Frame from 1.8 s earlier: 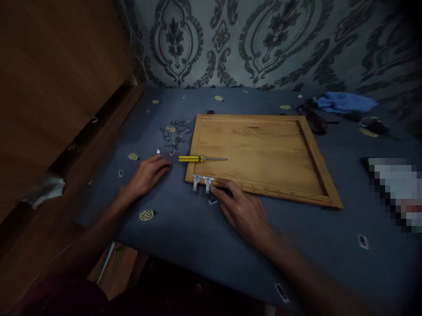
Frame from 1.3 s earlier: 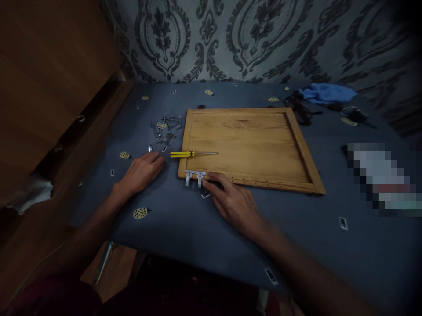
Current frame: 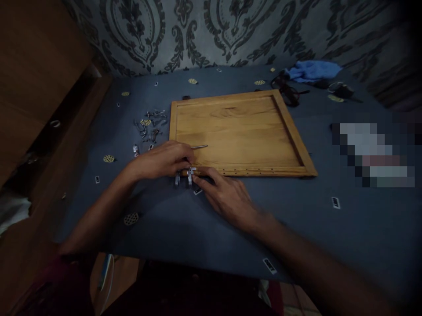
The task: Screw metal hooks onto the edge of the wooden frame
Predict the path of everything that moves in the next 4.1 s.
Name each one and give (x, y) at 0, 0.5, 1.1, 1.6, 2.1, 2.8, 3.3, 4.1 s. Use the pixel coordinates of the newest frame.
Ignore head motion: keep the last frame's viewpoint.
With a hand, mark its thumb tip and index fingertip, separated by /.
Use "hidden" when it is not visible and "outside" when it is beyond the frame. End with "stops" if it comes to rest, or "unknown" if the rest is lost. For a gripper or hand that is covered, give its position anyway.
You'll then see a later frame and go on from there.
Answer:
yellow and black screwdriver: (196, 147) (196, 147) (196, 147) (196, 147) (196, 147) (196, 147) (196, 147) (176, 146)
left hand: (190, 164)/(189, 169) (191, 165)/(187, 171) (191, 166)/(188, 171) (192, 166)/(189, 170) (193, 160)/(188, 164) (195, 190)/(185, 172) stops
right hand: (206, 187)/(189, 177) (207, 185)/(189, 176) (206, 186)/(188, 176) (206, 186)/(188, 176) (204, 186)/(189, 176) (204, 186)/(191, 176) (204, 186)/(191, 177) (178, 149)/(172, 152)

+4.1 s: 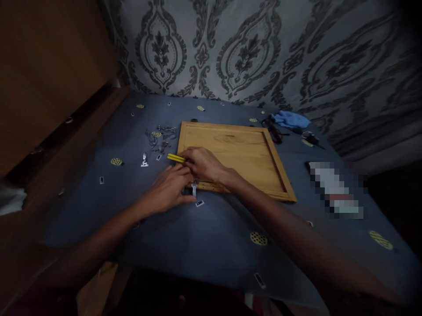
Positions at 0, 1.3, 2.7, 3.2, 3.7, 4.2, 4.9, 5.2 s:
yellow and black screwdriver: (182, 160) (224, 166) (195, 160) (198, 160) (202, 165) stops
right hand: (185, 163)/(178, 165) (220, 162)/(224, 166) (187, 167)/(192, 169) (189, 168)/(192, 169) (191, 174)/(194, 167) (190, 177)/(199, 171) (190, 170)/(199, 170) (188, 172)/(201, 172)

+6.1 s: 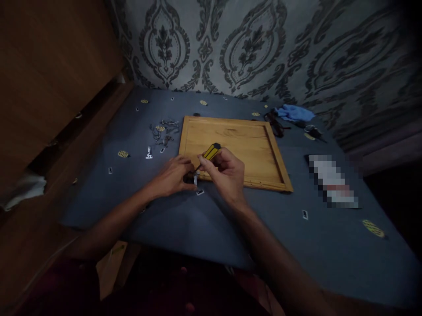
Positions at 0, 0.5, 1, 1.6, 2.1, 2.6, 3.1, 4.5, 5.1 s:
yellow and black screwdriver: (207, 156) (228, 161) (225, 161) (222, 162) (220, 162) (216, 161) (208, 152) stops
right hand: (197, 156)/(204, 162) (219, 158)/(222, 160) (216, 160)/(218, 158) (213, 160)/(216, 159) (211, 161)/(213, 160) (208, 163)/(209, 160) (196, 156)/(205, 160) (193, 153)/(203, 154) (196, 153)/(203, 153)

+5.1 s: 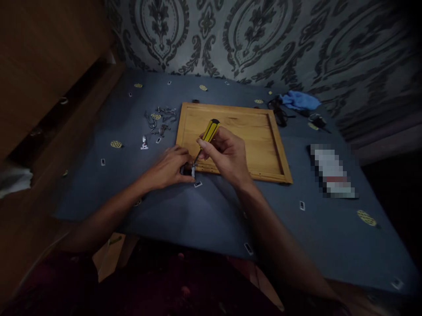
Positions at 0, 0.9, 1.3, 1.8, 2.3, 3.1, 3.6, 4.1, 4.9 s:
yellow and black screwdriver: (206, 139) (203, 137) (210, 138) (209, 139) (203, 140) (197, 139) (203, 139) (208, 139) (204, 140)
right hand: (194, 143)/(201, 143) (190, 141)/(200, 141) (198, 140)/(208, 142) (196, 140)/(206, 143) (192, 146)/(199, 148) (184, 144)/(199, 143) (190, 144)/(201, 146) (195, 141)/(205, 142) (195, 144)/(197, 145)

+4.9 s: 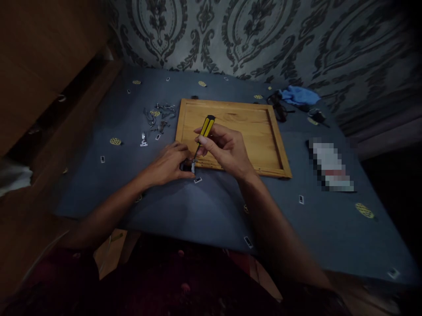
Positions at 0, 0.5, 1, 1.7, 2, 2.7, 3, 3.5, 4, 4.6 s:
right hand: (195, 138)/(197, 140) (193, 141)/(202, 139) (195, 138)/(206, 139) (193, 140)/(204, 140) (197, 141)/(199, 139) (195, 142)/(199, 140) (192, 142)/(203, 142) (193, 140)/(209, 143) (191, 142)/(208, 148) (190, 143)/(209, 149)

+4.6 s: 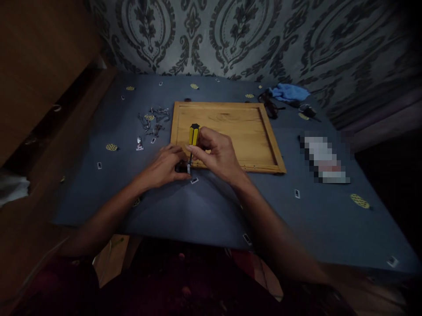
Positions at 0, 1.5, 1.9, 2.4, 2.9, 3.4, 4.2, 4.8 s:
left hand: (191, 175)/(189, 164) (203, 139)/(200, 130) (202, 137)/(198, 130) (204, 140)/(200, 132) (197, 129)/(194, 115) (199, 135)/(195, 121) (198, 138)/(200, 126) (201, 138)/(199, 123)
right hand: (182, 145)/(201, 150) (187, 162)/(191, 151) (185, 177)/(187, 157) (183, 175)/(186, 160) stops

